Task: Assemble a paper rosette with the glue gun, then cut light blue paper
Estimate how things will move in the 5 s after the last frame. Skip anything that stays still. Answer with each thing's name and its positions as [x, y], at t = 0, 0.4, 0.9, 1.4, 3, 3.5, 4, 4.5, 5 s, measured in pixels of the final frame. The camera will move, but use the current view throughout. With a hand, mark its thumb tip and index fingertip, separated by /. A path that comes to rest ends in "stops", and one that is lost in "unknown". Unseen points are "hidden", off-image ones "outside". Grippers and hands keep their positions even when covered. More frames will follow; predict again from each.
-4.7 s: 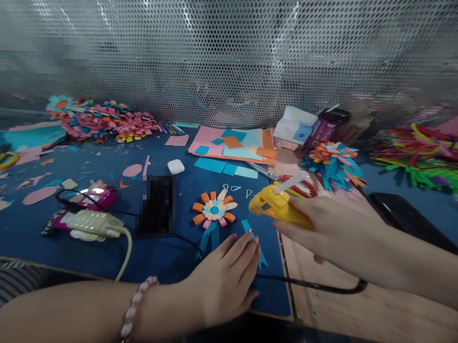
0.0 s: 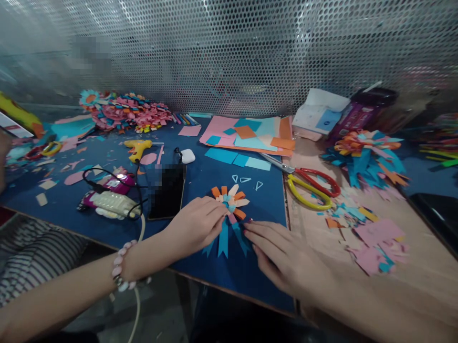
orange and blue paper rosette: [227, 204] [226, 205] [226, 206] [229, 206] [236, 169] [256, 194] [255, 211] [261, 207] [260, 207]
blue notched paper strip: [241, 238] [238, 238] [238, 238] [239, 240] [210, 148] [235, 164] [250, 179] [261, 176] [269, 176]
left hand: [224, 218]/[230, 213] [225, 234]/[230, 214] [225, 238]/[231, 215] [225, 223]/[230, 212] [224, 154]/[227, 163] [244, 183]/[236, 182] [247, 199]/[243, 198] [216, 152]/[244, 195] [255, 204]/[259, 195]
right hand: [259, 247]/[243, 234] [253, 256]/[239, 245] [252, 258]/[238, 245] [260, 253]/[243, 244] [242, 227]/[231, 219] [284, 200]/[295, 173] [259, 205]/[264, 195] [265, 201]/[273, 197] [272, 191]/[268, 182]

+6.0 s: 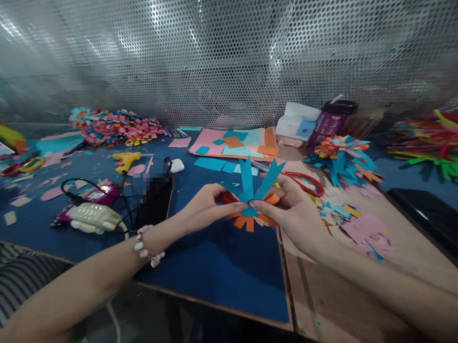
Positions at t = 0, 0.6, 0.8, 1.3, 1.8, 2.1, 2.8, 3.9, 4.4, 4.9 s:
blue notched paper strip: [269, 180] [264, 254] [275, 251] [275, 245] [262, 248] stops
small light blue paper triangle loop: [247, 189] [247, 189] [247, 189] [247, 189] [247, 189] [247, 189] [245, 187] [238, 186] [236, 175] [247, 190]
left hand: [247, 206]/[244, 204] [241, 221]/[253, 221] [227, 224]/[253, 222] [242, 220]/[244, 196] [232, 205]/[228, 190] [235, 208]/[231, 194] [236, 208]/[234, 200] [231, 191]/[235, 187] [229, 177]/[229, 181] [243, 204]/[240, 200]
right hand: [255, 199]/[260, 175] [292, 202]/[280, 175] [287, 197]/[274, 181] [281, 195]/[269, 193] [269, 198]/[256, 193] [252, 187]/[243, 185] [253, 187]/[249, 191] [244, 188]/[243, 191] [241, 178]/[240, 175] [251, 188]/[250, 192]

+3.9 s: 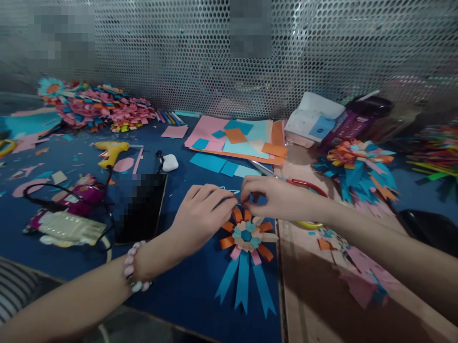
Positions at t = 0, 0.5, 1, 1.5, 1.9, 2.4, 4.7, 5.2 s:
yellow glue gun: [112, 152] [112, 152] [112, 152] [112, 152] [112, 152] [112, 152] [116, 150] [103, 125]
orange and blue paper rosette: [246, 235] [246, 235] [246, 235] [250, 250] [251, 251] [254, 250] [244, 248] [244, 248]
small light blue paper triangle loop: [239, 201] [238, 192] [249, 208] [258, 221] [256, 230] [260, 248] hidden hidden
left hand: [230, 207]/[235, 202] [228, 194]/[228, 198] [243, 226]/[240, 219] [240, 247]/[242, 239] [241, 242]/[242, 238] [241, 241]/[244, 252] [129, 151]/[126, 146] unknown
right hand: [245, 205]/[243, 207] [244, 200]/[242, 192] [254, 207]/[252, 209] [260, 221]/[260, 227] [262, 232]/[261, 236] [266, 239]/[263, 255] [249, 218]/[247, 212] [249, 213]/[248, 217]

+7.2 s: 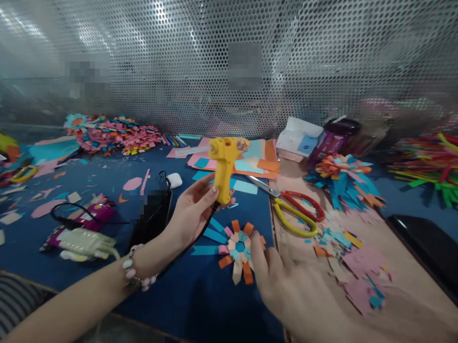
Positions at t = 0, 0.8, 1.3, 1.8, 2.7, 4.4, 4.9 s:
yellow glue gun: [225, 160] [205, 155] [213, 159] [268, 184] [313, 230] [293, 257] [294, 257]
small light blue paper triangle loop: hidden hidden hidden hidden [241, 221] [231, 213] [230, 213]
left hand: [221, 186]/[220, 174] [203, 176]/[205, 173] [214, 185]/[216, 180] [253, 229]/[262, 219] [245, 213]/[248, 216] [232, 208]/[234, 210] [231, 206]/[233, 208]
right hand: [258, 255]/[245, 233] [238, 250]/[230, 229] [253, 214]/[244, 211] [248, 199]/[242, 199] [293, 245]/[284, 244] [266, 260]/[290, 314] [265, 259]/[287, 318]

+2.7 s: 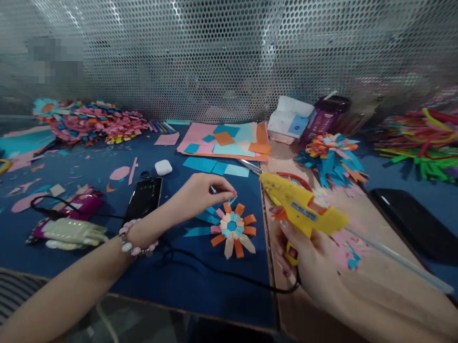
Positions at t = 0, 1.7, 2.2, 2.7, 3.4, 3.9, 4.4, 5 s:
yellow glue gun: [301, 207] [282, 232] [283, 233] [280, 244] [276, 94] [129, 144] [122, 164] [122, 164]
small light blue paper triangle loop: [231, 201] [221, 194] [220, 194] [220, 192] [187, 175] [178, 150] [163, 145] [226, 191]
left hand: [235, 194]/[238, 196] [221, 189]/[223, 191] [220, 188]/[222, 189] [219, 185]/[221, 187] [182, 166]/[187, 164] [173, 149]/[175, 147] [160, 138]/[162, 136] [225, 186]/[229, 177]
right hand: [279, 218]/[271, 219] [254, 235]/[276, 280] [254, 235]/[274, 283] [251, 241]/[247, 248] [238, 117]/[242, 125] [163, 142]/[159, 162] unknown

